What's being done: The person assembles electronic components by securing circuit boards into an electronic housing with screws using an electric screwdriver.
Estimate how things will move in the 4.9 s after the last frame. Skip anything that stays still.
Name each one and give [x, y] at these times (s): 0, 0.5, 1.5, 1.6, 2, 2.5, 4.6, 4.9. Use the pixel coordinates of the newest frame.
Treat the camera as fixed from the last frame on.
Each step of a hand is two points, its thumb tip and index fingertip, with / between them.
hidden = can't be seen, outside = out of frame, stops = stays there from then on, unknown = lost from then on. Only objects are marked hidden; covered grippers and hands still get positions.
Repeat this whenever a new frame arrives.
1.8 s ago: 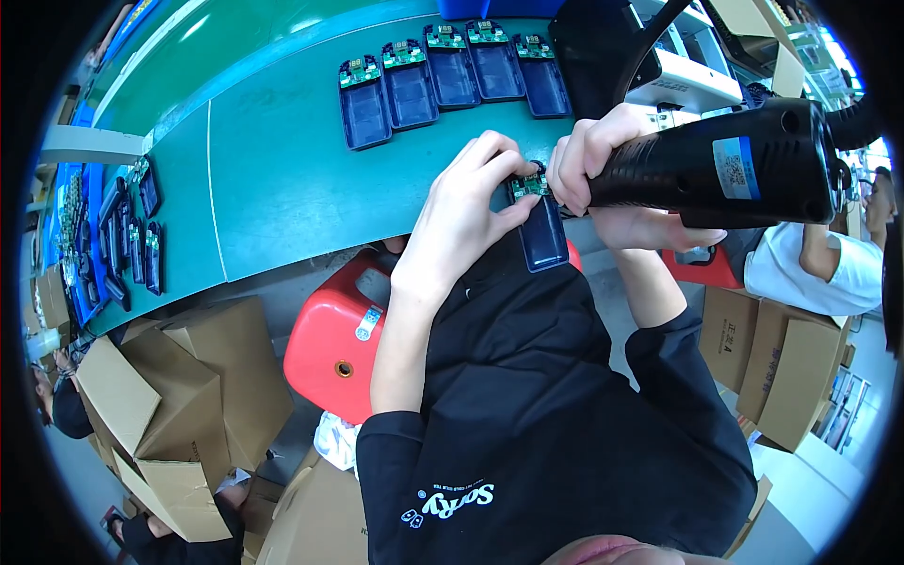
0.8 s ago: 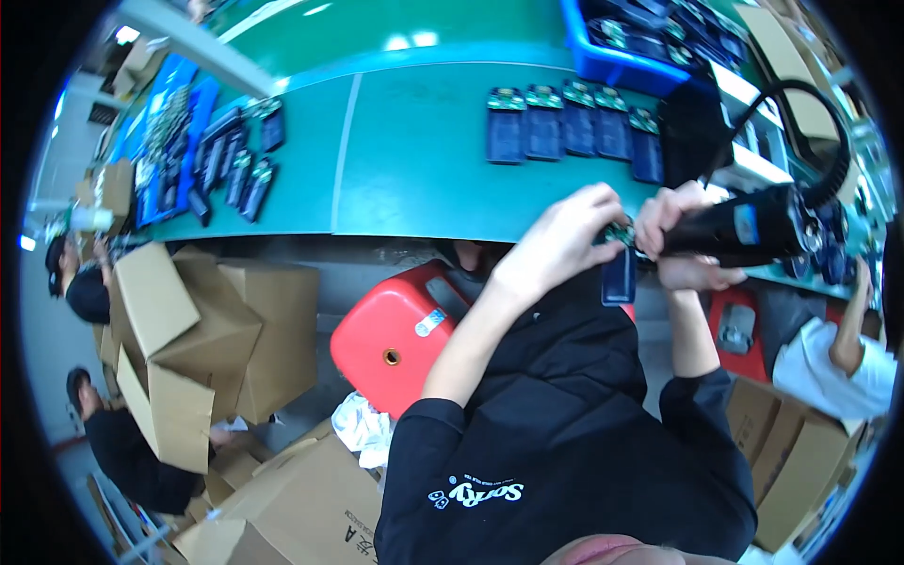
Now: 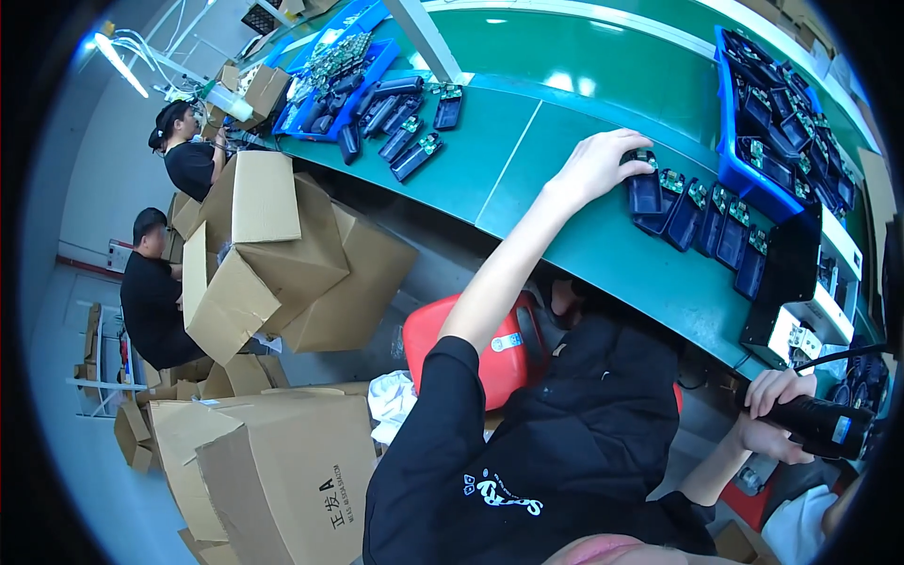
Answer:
black electric screwdriver: [816, 422] [819, 445] [864, 401] [864, 398] [846, 421] [816, 353] [806, 376] [819, 393]
dark blue housing with circuit board: [448, 107] [440, 106] [544, 232] [563, 245] [658, 321] [694, 342] [594, 167] [593, 165]
left hand: [645, 164]/[645, 143] [445, 95]/[449, 77] [541, 209]/[544, 186] [560, 223]/[562, 200] [657, 299]/[662, 274] [697, 328]/[705, 304] [609, 150]/[608, 131] [463, 116]/[493, 97]
right hand: [806, 466]/[787, 395] [806, 488]/[798, 422] [847, 467]/[846, 365] [849, 464]/[845, 364] [833, 493]/[835, 396] [811, 403]/[767, 316] [801, 423]/[772, 358] [812, 435]/[789, 373]

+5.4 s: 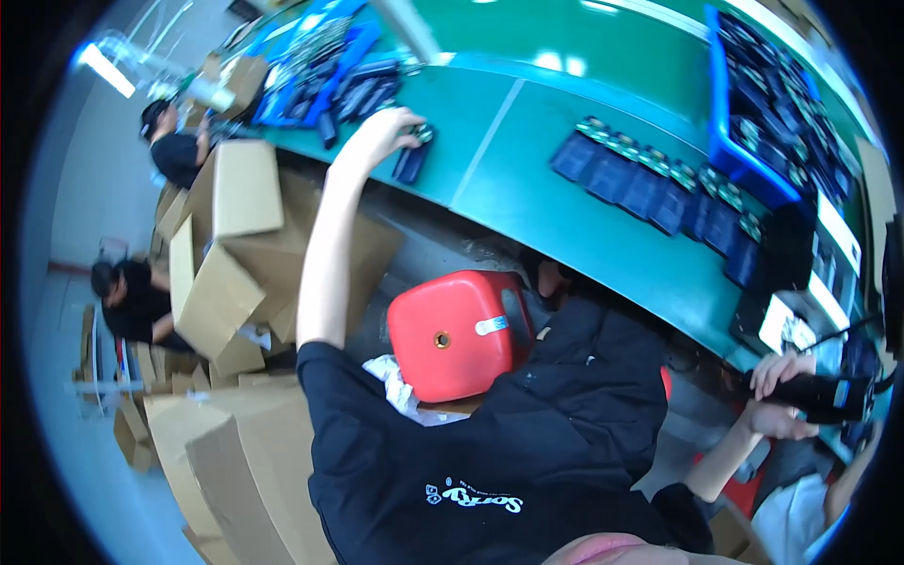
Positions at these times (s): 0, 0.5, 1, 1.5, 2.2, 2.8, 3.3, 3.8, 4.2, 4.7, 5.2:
black electric screwdriver: [816, 395] [846, 417] [854, 404] [834, 418] [801, 343] [796, 335] [775, 324] [774, 309] [792, 329] [808, 348] [818, 362]
dark blue housing with circuit board: [412, 155] [510, 216] [571, 250] [632, 301] [676, 331] [673, 332] [668, 326] [684, 323] [693, 321] [678, 334] [664, 326]
left hand: [415, 146]/[423, 123] [499, 202]/[509, 172] [561, 229]/[574, 205] [629, 279]/[643, 256] [680, 313]/[692, 292] [679, 314]/[690, 294] [678, 311]/[686, 290] [696, 317]/[702, 294] [704, 320]/[708, 297] [691, 320]/[702, 300] [673, 309]/[687, 290]
right hand: [810, 437]/[787, 372] [827, 496]/[841, 385] [833, 472]/[839, 363] [819, 484]/[819, 383] [798, 392]/[735, 301] [786, 384]/[730, 298] [769, 371]/[716, 293] [780, 350]/[747, 283] [802, 320]/[772, 286] [823, 390]/[825, 388] [824, 351]/[846, 349]

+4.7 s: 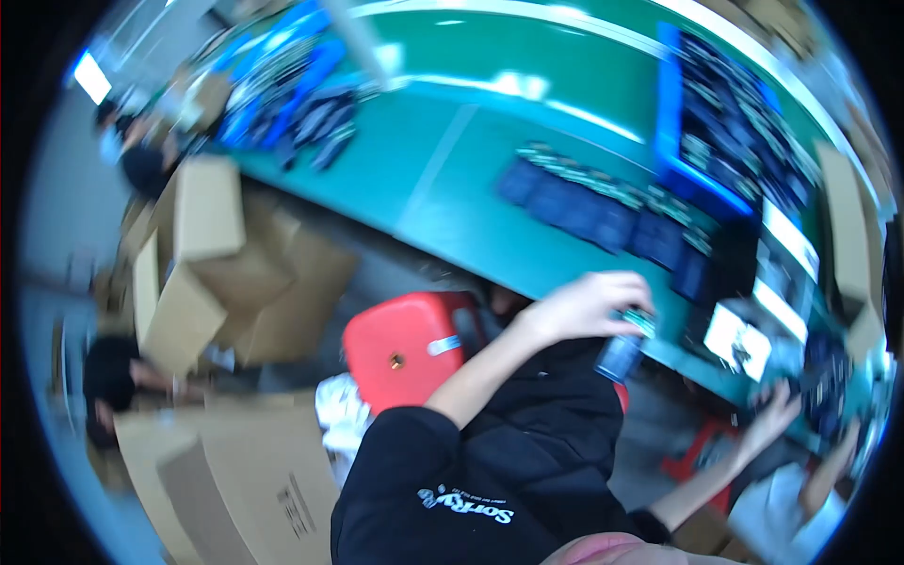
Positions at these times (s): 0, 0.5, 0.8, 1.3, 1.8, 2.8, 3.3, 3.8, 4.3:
black electric screwdriver: [766, 346] [781, 356] [785, 311] [786, 337] stops
dark blue housing with circuit board: [624, 346] [606, 339] [605, 338] [566, 284] [566, 192] hidden hidden hidden hidden
bunch of dark blue housings: [643, 230] [643, 230] [643, 230] [643, 230] [612, 216] [616, 194] [638, 200] [719, 198] hidden
left hand: [636, 332]/[646, 312] [617, 323]/[630, 303] [615, 322]/[627, 300] [574, 257]/[580, 227] [561, 167]/[553, 134] [586, 194]/[584, 167] [650, 217]/[656, 187] [758, 172]/[741, 138] unknown
right hand: [788, 382]/[791, 380] [785, 345]/[809, 340] [771, 320]/[802, 311] [774, 403]/[787, 392] [649, 238]/[694, 210] [627, 216]/[658, 189] [644, 252]/[690, 191] [683, 235]/[715, 186] unknown

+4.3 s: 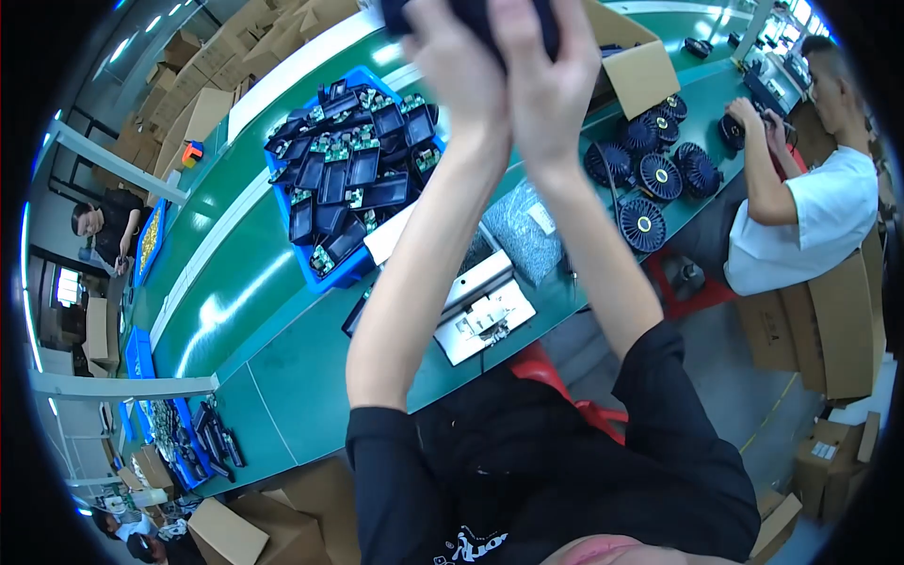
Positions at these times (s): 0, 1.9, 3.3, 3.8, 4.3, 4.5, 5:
dark blue housing with circuit board: [233, 448] [233, 448] [233, 448] [233, 448] [230, 433] [246, 432] [311, 380]
left hand: outside [348, 335]/[331, 314] unknown

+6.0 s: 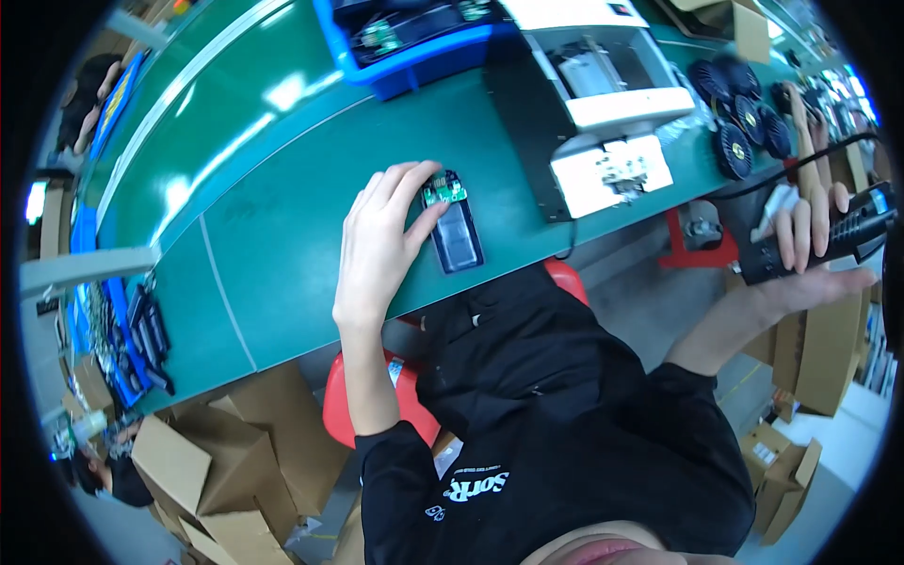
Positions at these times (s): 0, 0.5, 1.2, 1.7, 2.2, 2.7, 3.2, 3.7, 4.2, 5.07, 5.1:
black electric screwdriver: [819, 237] [765, 188] [721, 230] [593, 259] [558, 257] [550, 260] [568, 253] [633, 267] [696, 278] hidden hidden
dark blue housing with circuit board: [453, 223] [529, 228] [534, 241] [530, 265] [533, 263] [534, 266] [532, 267] [511, 274] outside hidden hidden
left hand: [450, 204]/[443, 171] [517, 211]/[510, 184] [517, 224]/[512, 200] [520, 240]/[511, 219] [520, 240]/[513, 217] [525, 242]/[514, 217] [527, 241]/[519, 216] [503, 249]/[496, 223] outside [335, 377]/[318, 363] [338, 385]/[317, 372]
right hand: [866, 260]/[832, 195] [835, 315]/[792, 156] [811, 352]/[764, 198] [684, 386]/[618, 211] [671, 367]/[594, 198] [666, 369]/[606, 199] [685, 339]/[610, 194] [699, 348]/[636, 219] [703, 314]/[668, 256] [683, 119]/[688, 91] [691, 120]/[694, 100]

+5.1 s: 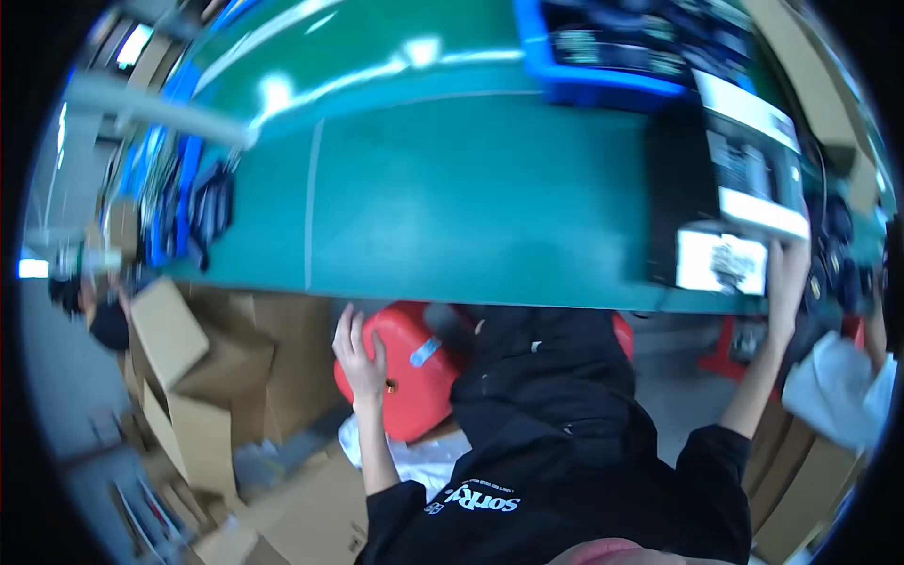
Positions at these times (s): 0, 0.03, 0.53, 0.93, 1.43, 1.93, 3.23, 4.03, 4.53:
small green circuit board: hidden hidden hidden hidden hidden hidden hidden [172, 163] [257, 164]
left hand: [370, 334]/[360, 315] [368, 343]/[354, 323] [409, 382]/[394, 360] [408, 377]/[397, 359] [261, 352]/[259, 351] [156, 189]/[153, 193] [201, 175]/[190, 163] [173, 172]/[167, 158] [258, 168]/[246, 147]
right hand: [778, 229]/[792, 205] [784, 233]/[793, 215] [795, 191]/[791, 189] [791, 142]/[786, 134] [806, 168]/[807, 152] [475, 205]/[467, 203] [227, 210]/[224, 208] [228, 140]/[226, 144] [255, 112]/[248, 125]

